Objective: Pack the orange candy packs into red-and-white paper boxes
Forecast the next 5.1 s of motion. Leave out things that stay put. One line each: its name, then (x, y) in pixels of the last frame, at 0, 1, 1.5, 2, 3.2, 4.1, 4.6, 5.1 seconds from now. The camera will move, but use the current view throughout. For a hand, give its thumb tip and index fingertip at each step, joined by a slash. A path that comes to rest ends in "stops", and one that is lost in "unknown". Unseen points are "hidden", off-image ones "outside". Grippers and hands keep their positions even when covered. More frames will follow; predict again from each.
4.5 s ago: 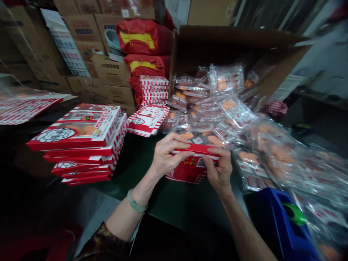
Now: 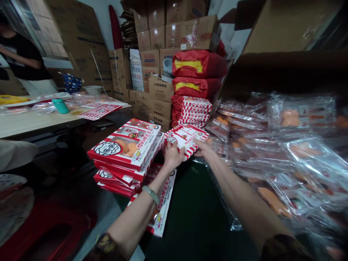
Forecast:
red-and-white paper box: (188, 138) (189, 139) (189, 137) (217, 112) outside outside (287, 256) outside
left hand: (183, 148)/(176, 143) (184, 135)/(177, 134) (197, 157)/(189, 144) (202, 122)/(199, 127) outside/(273, 248) (255, 217)/(235, 179) (257, 220)/(254, 191) (249, 238)/(254, 242)

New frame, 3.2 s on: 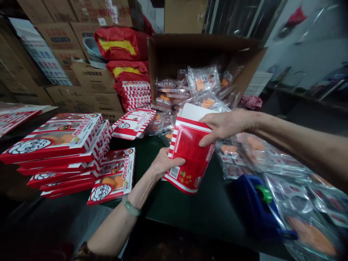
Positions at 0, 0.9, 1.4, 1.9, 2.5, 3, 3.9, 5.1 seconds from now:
red-and-white paper box: (190, 151) (187, 153) (185, 150) (187, 162) (187, 165) (189, 164) (187, 164) (190, 164)
left hand: (186, 160)/(184, 154) (170, 142)/(160, 128) (173, 144)/(167, 129) (163, 150)/(168, 152) (170, 145)/(172, 147) (185, 154)/(181, 145) (174, 147)/(171, 137) (174, 148)/(177, 147)
right hand: (197, 144)/(200, 137) (192, 162)/(194, 159) (188, 162)/(205, 150) (201, 162)/(212, 147) (219, 158)/(212, 156) (207, 158)/(204, 146) (194, 146)/(186, 152) (218, 164)/(216, 155)

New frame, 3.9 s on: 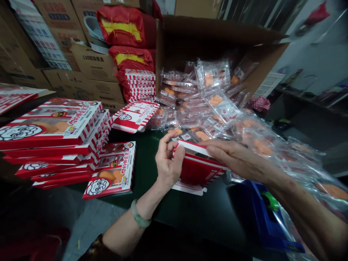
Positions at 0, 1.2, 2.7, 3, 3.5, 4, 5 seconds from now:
red-and-white paper box: (196, 166) (199, 166) (199, 164) (199, 164) (199, 163) (202, 162) (201, 155)
blue tape dispenser: (266, 214) (266, 214) (266, 214) (276, 213) (264, 212) stops
left hand: (183, 146)/(179, 134) (182, 147)/(184, 146) (196, 155)/(199, 146) (196, 155)/(198, 145) (198, 156)/(200, 151) (200, 163)/(204, 158) (197, 154)/(199, 149)
right hand: (206, 147)/(195, 152) (230, 168)/(230, 159) (285, 226)/(296, 238) (315, 257)/outside (268, 239)/(269, 250) (207, 163)/(205, 132) (231, 156)/(228, 156)

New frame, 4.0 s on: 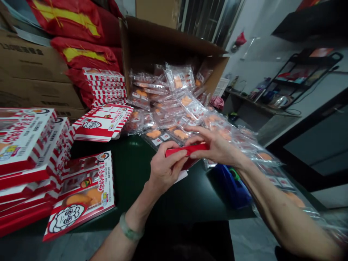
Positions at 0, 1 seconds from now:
left hand: (185, 158)/(188, 152) (181, 150)/(182, 145)
right hand: (191, 156)/(184, 130) (208, 146)/(206, 146)

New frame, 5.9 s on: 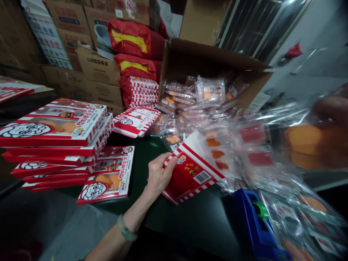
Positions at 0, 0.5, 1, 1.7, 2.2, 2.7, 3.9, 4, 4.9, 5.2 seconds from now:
red-and-white paper box: (190, 172) (192, 178) (192, 184) (181, 181) (177, 184) (179, 177) (186, 170) (187, 171) (195, 167) (196, 167)
left hand: (176, 158)/(176, 157) (174, 161)/(174, 154) (188, 160)/(186, 157) (175, 147)/(166, 150) (167, 154)/(166, 149) (167, 151)/(171, 156) (169, 148)/(169, 149) (171, 148)/(169, 150) (178, 148)/(182, 151) (192, 151)/(188, 144)

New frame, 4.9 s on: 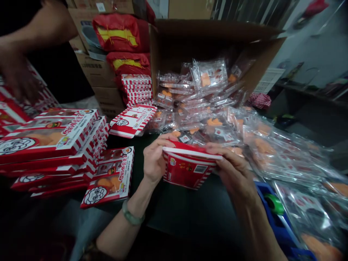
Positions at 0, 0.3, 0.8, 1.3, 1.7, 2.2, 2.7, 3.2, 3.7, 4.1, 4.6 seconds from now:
red-and-white paper box: (188, 165) (191, 165) (191, 171) (190, 173) (188, 173) (189, 178) (188, 179) (185, 169) (183, 169) (184, 169) (189, 169)
blue tape dispenser: (272, 216) (272, 216) (272, 216) (272, 216) (272, 216) (272, 216) (272, 216) (272, 216) (272, 216) (259, 194) (255, 199)
left hand: (167, 147)/(173, 149) (184, 147)/(180, 140) (181, 146)/(182, 148) (181, 155)/(184, 151) (189, 173)/(179, 157) (189, 177)/(172, 169) (190, 171)/(188, 160) (177, 163)/(179, 152) (181, 164)/(176, 154) (176, 164)/(179, 153) (185, 174)/(175, 168)
right hand: (219, 159)/(210, 154) (209, 156)/(209, 152) (213, 157)/(205, 154) (215, 167)/(206, 161) (210, 168)/(208, 158) (213, 169)/(208, 161) (212, 172)/(208, 165) (298, 234)/(313, 254) (289, 231)/(300, 237) (284, 226)/(285, 237) (228, 207)/(226, 216)

